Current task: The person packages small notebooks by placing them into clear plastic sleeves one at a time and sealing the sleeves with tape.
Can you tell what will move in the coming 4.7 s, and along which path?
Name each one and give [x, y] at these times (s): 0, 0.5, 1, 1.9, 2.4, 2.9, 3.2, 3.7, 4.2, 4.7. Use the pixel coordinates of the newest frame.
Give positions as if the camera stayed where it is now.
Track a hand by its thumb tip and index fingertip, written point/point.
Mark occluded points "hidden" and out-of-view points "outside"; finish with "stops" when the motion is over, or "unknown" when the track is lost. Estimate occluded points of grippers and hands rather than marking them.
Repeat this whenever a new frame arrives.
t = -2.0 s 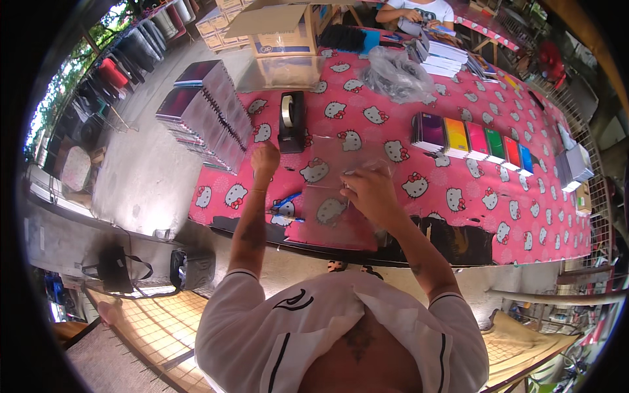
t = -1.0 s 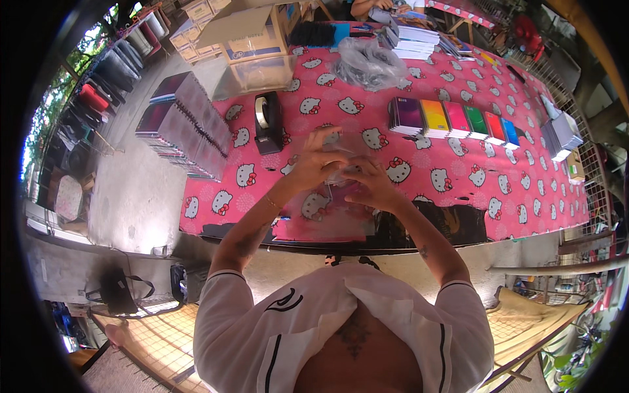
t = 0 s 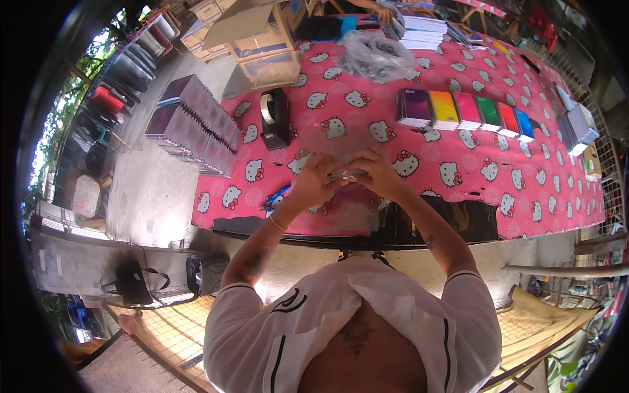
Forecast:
plastic-wrapped notebook pack: [347, 181] [348, 177] [346, 176] [349, 172] [283, 155] [212, 194] [215, 186] stops
blue spiral notebook: [524, 124] [524, 124] [524, 124] [524, 124] [524, 124] [524, 124] [524, 124] [526, 121] [531, 122] [509, 167]
red spiral notebook: [508, 117] [508, 117] [508, 117] [508, 117] [508, 117] [508, 117] [508, 117] [508, 117] [527, 122] [487, 190]
left hand: [343, 180]/[341, 165] [344, 159]/[341, 148] [266, 131]/[265, 130] [336, 151]/[338, 152] [286, 180]/[266, 154] [202, 196]/[200, 213] [243, 160]/[225, 164] [503, 147]/[508, 129] [522, 122]/[525, 117] [478, 160]/[479, 155]
right hand: [354, 179]/[349, 165] [351, 163]/[354, 146] [350, 163]/[352, 153] [348, 167]/[351, 141] [339, 146]/[339, 119] [377, 174]/[379, 160] [449, 166]/[456, 153] [521, 142]/[521, 127] [527, 132]/[531, 124] [486, 197]/[486, 181]

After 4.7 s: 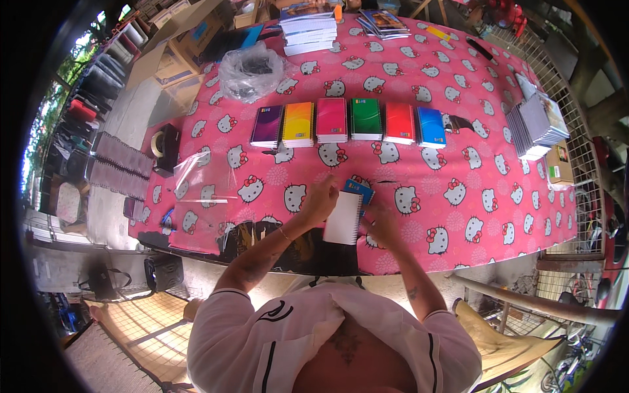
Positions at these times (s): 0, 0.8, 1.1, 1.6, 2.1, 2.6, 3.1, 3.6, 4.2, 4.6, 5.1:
stack of assorted spiral notebooks: hidden hidden hidden hidden hidden hidden hidden hidden hidden [342, 214] [310, 244]
red spiral notebook: [343, 218] [333, 208] [334, 208] [334, 208] hidden hidden hidden hidden hidden hidden hidden
pink spiral notebook: [331, 117] [331, 117] [331, 117] [340, 180] [353, 232] hidden hidden hidden hidden hidden hidden
yellow spiral notebook: [298, 121] [298, 121] [298, 121] [290, 136] [339, 210] [325, 219] hidden hidden hidden hidden hidden
green spiral notebook: [366, 116] [366, 116] [366, 116] [366, 116] [366, 117] [348, 206] [347, 197] hidden hidden hidden hidden
pink spiral notebook: hidden hidden hidden [334, 118] [334, 118] [341, 143] [331, 232] [331, 232] [331, 232] hidden hidden
blue spiral notebook: [430, 126] [430, 126] [430, 126] [430, 126] [430, 126] [430, 126] [429, 123] [353, 204] [351, 187] hidden hidden
yellow spiral notebook: hidden hidden hidden hidden [306, 118] [306, 118] [297, 120] [331, 221] [332, 235] [332, 242] hidden
green spiral notebook: hidden hidden hidden hidden hidden [371, 117] [371, 117] [371, 117] [347, 216] hidden hidden
purple spiral notebook: [266, 124] [266, 124] [266, 124] [266, 124] [266, 124] [266, 124] [266, 124] [266, 124] [268, 122] [340, 215] [301, 242]
left hand: [334, 182]/[338, 175] [340, 186]/[341, 176] [322, 170]/[321, 154] [277, 133]/[277, 131] [331, 222]/[333, 203] [334, 139]/[329, 132] [307, 138]/[307, 124] [342, 189]/[334, 190] [249, 129]/[251, 125] [333, 194]/[333, 179] [294, 260]/[295, 248]
right hand: [363, 220]/[364, 202] [366, 213]/[371, 194] [350, 167]/[350, 147] [362, 182]/[355, 174] [378, 152]/[373, 138] [347, 230]/[344, 219] [426, 143]/[428, 126] [363, 169]/[357, 160] [373, 196]/[367, 187] [360, 207]/[366, 201] [320, 233]/[318, 228]

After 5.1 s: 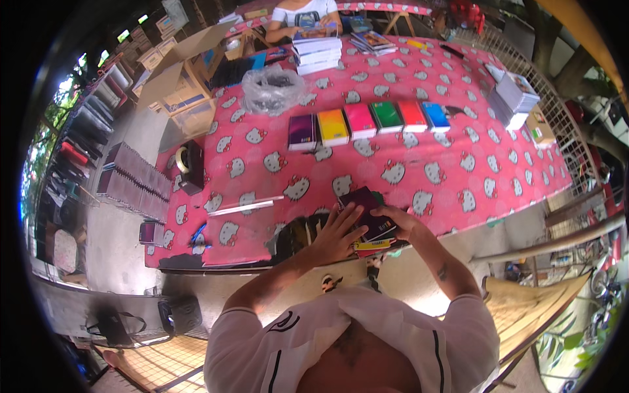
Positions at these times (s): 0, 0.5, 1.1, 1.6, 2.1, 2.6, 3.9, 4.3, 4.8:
stack of assorted spiral notebooks: [370, 220] [357, 211] [351, 209] [357, 213] [350, 214] [229, 206] [235, 205] stops
clear plastic wrapping sheet: [241, 208] [241, 208] [241, 208] [241, 208] [241, 208] [241, 208] [239, 226] [242, 210] [244, 205]
left hand: [356, 241]/[361, 222] [355, 229]/[338, 186] [352, 226]/[336, 195] [355, 229]/[343, 187] [353, 229]/[336, 199] [222, 196]/[226, 198] [221, 243]/[221, 239] [214, 212]/[217, 210] [220, 204]/[223, 207]
right hand: [377, 207]/[370, 209] [351, 224]/[375, 187] [346, 223]/[363, 188] [349, 231]/[361, 199] [350, 230]/[357, 196] [269, 211]/[265, 194] [257, 243]/[256, 235] [269, 207]/[271, 200] [266, 199]/[269, 200]

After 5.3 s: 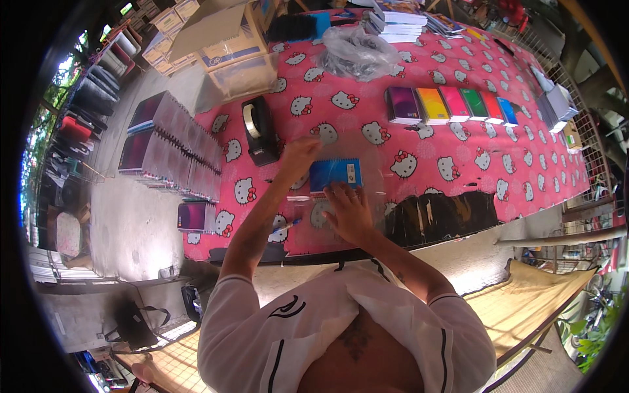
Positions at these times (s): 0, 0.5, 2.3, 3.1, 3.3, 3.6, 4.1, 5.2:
left hand: [320, 147]/[317, 147] [330, 140]/[334, 133] [341, 189]/[339, 177] [262, 162]/[260, 158] [256, 145]/[255, 144] [253, 160]/[253, 161] [335, 180]/[321, 186] [255, 143]/[254, 143]
right hand: [328, 213]/[329, 189] [328, 214]/[328, 190] [344, 166]/[339, 158] [349, 199]/[344, 181] [350, 199]/[345, 181] [350, 199]/[345, 183] [347, 200]/[344, 186] [352, 173]/[347, 159]

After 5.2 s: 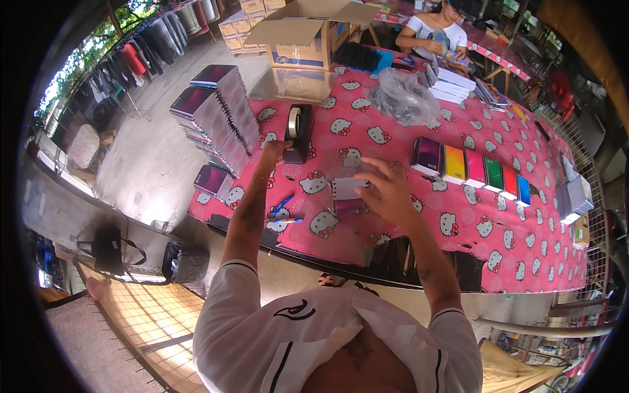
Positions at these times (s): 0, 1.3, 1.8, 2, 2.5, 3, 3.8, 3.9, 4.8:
clear plastic wrapping sheet: [349, 190] [336, 191] [349, 191] [351, 189] [349, 189] [348, 193] [348, 192] [346, 192] [357, 193]
left hand: [290, 142]/[289, 143] [320, 184]/[325, 171] [345, 180]/[350, 176] [354, 180]/[359, 161] [341, 192]/[344, 174] [343, 186]/[344, 173] [281, 152]/[287, 151] [270, 156]/[270, 157] [359, 200]/[357, 173]
right hand: [359, 192]/[359, 179] [330, 199]/[334, 184] [355, 208]/[359, 188] [349, 213]/[348, 193] [351, 192]/[351, 174] [352, 189]/[353, 171] [354, 185]/[354, 164] [351, 185]/[353, 162] [374, 198]/[371, 196]

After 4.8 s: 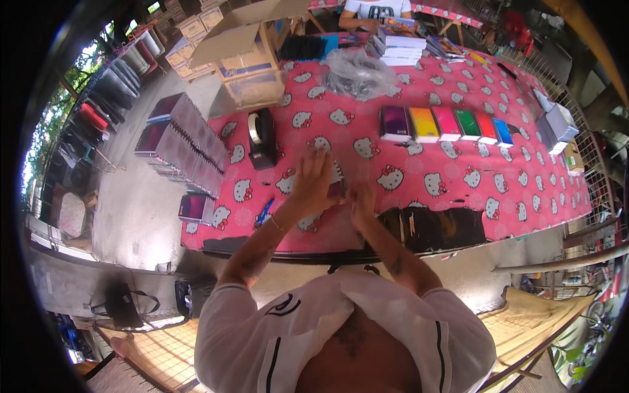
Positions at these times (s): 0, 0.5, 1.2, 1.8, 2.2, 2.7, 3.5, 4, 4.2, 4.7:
stack of assorted spiral notebooks: [332, 181] [325, 184] [327, 187] [319, 189] [330, 193] stops
clear plastic wrapping sheet: [332, 179] [325, 177] [325, 182] [314, 184] [327, 182] [326, 180] [327, 187] stops
left hand: [336, 185]/[326, 159] [313, 198]/[300, 181] [257, 153]/[260, 152] [302, 179]/[308, 170] [322, 179]/[328, 175] [315, 177]/[317, 160] [322, 181]/[320, 174] [253, 151]/[249, 150] [256, 149]/[256, 149] [317, 173]/[315, 167]
right hand: [351, 179]/[348, 179] [335, 191]/[336, 168] [312, 198]/[315, 182] [303, 199]/[305, 179] [334, 214]/[328, 190] [323, 172]/[323, 155] [333, 182]/[332, 162] [325, 180]/[323, 169] [331, 180]/[327, 174] [333, 178]/[333, 163]

